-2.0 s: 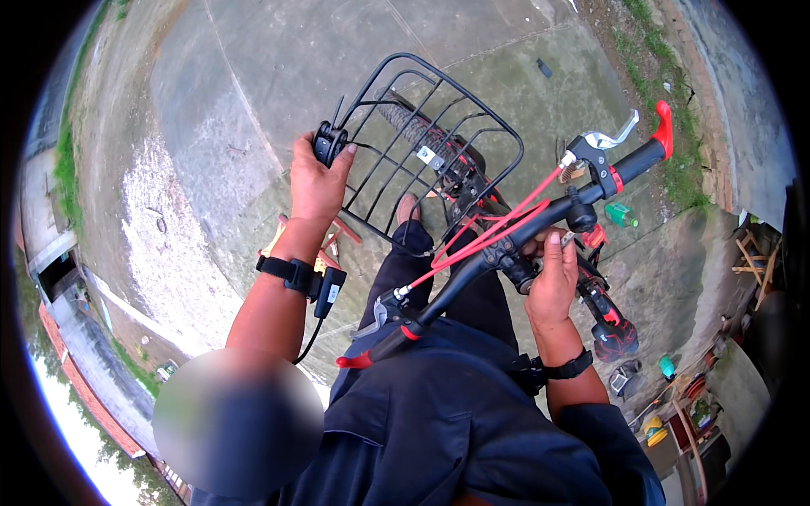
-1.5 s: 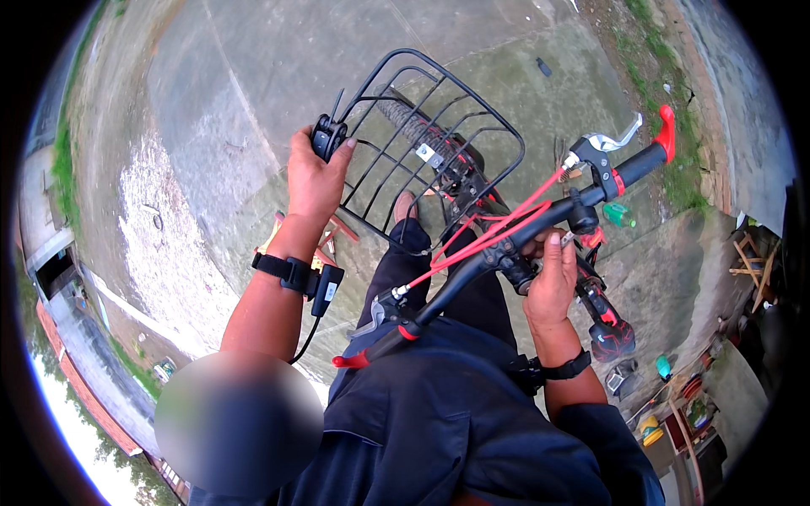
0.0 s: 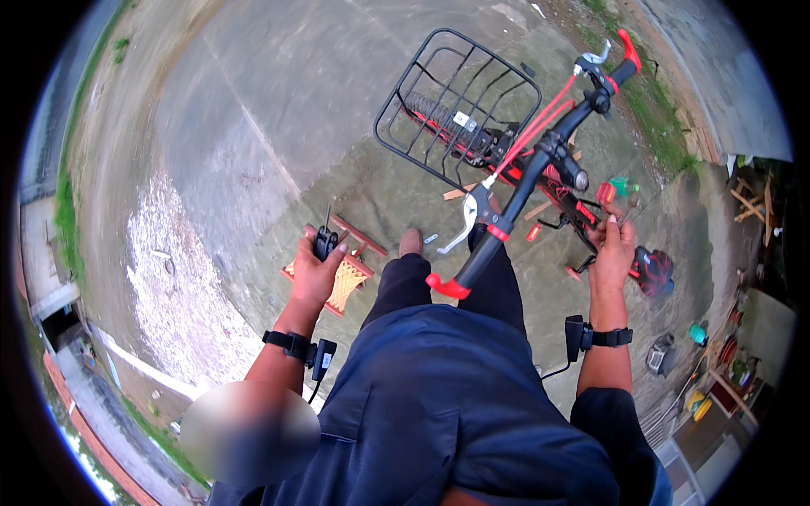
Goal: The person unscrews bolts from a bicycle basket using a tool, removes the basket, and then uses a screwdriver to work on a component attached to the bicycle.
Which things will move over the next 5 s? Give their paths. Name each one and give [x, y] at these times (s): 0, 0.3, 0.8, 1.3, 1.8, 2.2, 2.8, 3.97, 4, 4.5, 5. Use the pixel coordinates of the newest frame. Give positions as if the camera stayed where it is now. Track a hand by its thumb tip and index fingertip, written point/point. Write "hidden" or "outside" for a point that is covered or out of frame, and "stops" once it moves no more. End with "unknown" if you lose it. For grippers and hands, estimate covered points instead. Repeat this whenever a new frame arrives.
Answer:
black folding multi-tool: [325, 243] [339, 286] [386, 330] [358, 294] [360, 221] [401, 213] [391, 224] [399, 235] [403, 235] [434, 221] [432, 220]
small silver wrench: [623, 216] [530, 304] [469, 362] [435, 339] [388, 278] [433, 226] hidden [405, 188] [405, 182] [454, 124] hidden
left hand: [344, 249]/[322, 240] [356, 299]/[337, 283] [384, 343]/[377, 317] [349, 301]/[350, 285] [358, 234]/[358, 214] [398, 226]/[398, 207] [388, 237]/[390, 219] [404, 175]/[408, 180] [406, 170]/[410, 175] [455, 131]/[458, 123] [472, 120]/[478, 111]
right hand: [611, 216]/[606, 209] [523, 305]/[522, 310] [467, 372]/[470, 376] [429, 356]/[427, 357] [388, 281]/[380, 289] [436, 231]/[428, 230] [401, 226]/[398, 219] [407, 219]/[399, 217] [410, 218]/[402, 215] [449, 209]/[439, 204] [448, 209]/[437, 205]

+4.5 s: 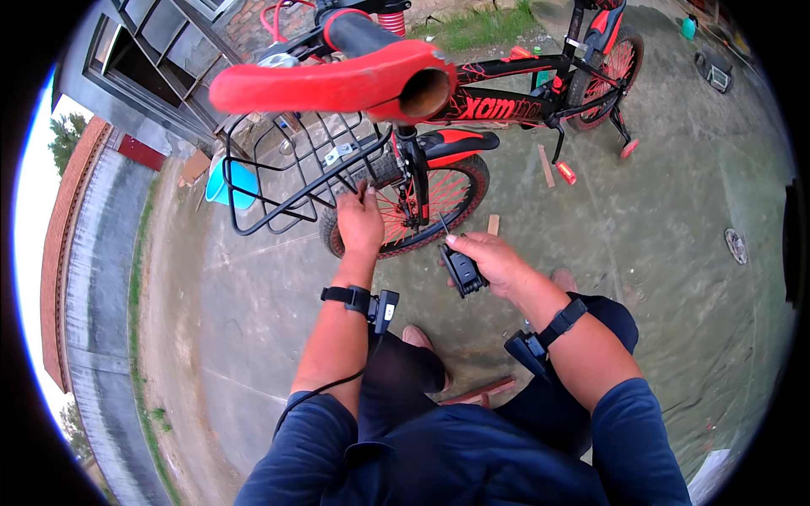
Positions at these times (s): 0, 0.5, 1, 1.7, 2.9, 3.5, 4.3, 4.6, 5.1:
small silver wrench: [362, 190] hidden hidden hidden hidden hidden hidden [364, 204] [385, 193]
left hand: [369, 191]/[365, 186] [370, 170]/[365, 160] [368, 169]/[364, 161] [368, 171]/[364, 165] [352, 177]/[346, 171] [350, 179]/[350, 176] [359, 189]/[361, 183] [368, 219]/[365, 209] [385, 205]/[391, 204]

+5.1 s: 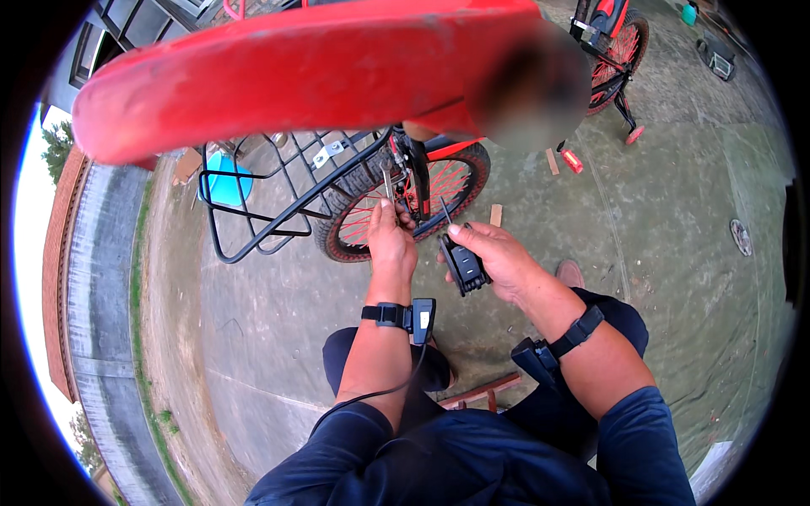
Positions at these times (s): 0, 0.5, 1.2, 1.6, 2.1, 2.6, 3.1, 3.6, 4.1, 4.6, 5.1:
small silver wrench: [387, 187] [387, 176] [391, 169] [392, 170] [394, 173] [391, 188] [379, 182] [367, 180] [361, 189] hidden hidden
left hand: [388, 201]/[394, 199] [390, 187]/[392, 183] [396, 181]/[398, 176] [395, 178]/[402, 177] [399, 179]/[403, 178] [396, 192]/[386, 182] [387, 184]/[378, 175] [369, 184]/[372, 176] [357, 190]/[364, 180] [344, 190]/[349, 187] [325, 157]/[329, 152]

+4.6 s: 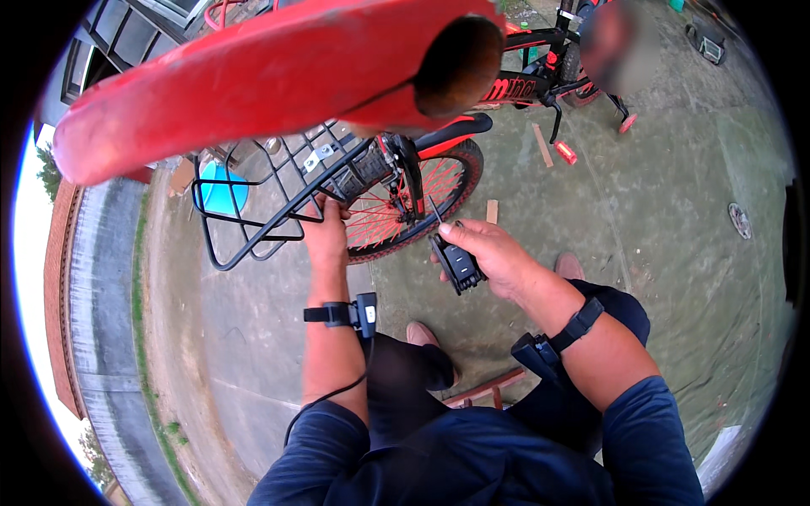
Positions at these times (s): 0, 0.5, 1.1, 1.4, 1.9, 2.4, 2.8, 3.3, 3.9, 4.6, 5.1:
black folding multi-tool: [457, 262] [461, 261] [486, 258] [497, 256] [482, 237] [440, 163] [412, 173] stops
small silver wrench: hidden hidden hidden [332, 134] [344, 128] [363, 125] [374, 144] [345, 130] [346, 132] [359, 129] [349, 137]
left hand: [334, 194]/[339, 191] [314, 163]/[318, 158] [317, 157]/[315, 149] [339, 132]/[335, 123] [351, 129]/[344, 117] [362, 114]/[360, 107] [365, 128]/[372, 133] [347, 125]/[344, 115] [352, 133]/[343, 116] [354, 121]/[354, 115] [347, 132]/[344, 126]
right hand: [446, 223]/[440, 244] [448, 224]/[441, 242] [466, 220]/[458, 240] [493, 218]/[482, 233] [479, 208]/[473, 218] [417, 163]/[429, 153] [396, 185]/[402, 171] stops

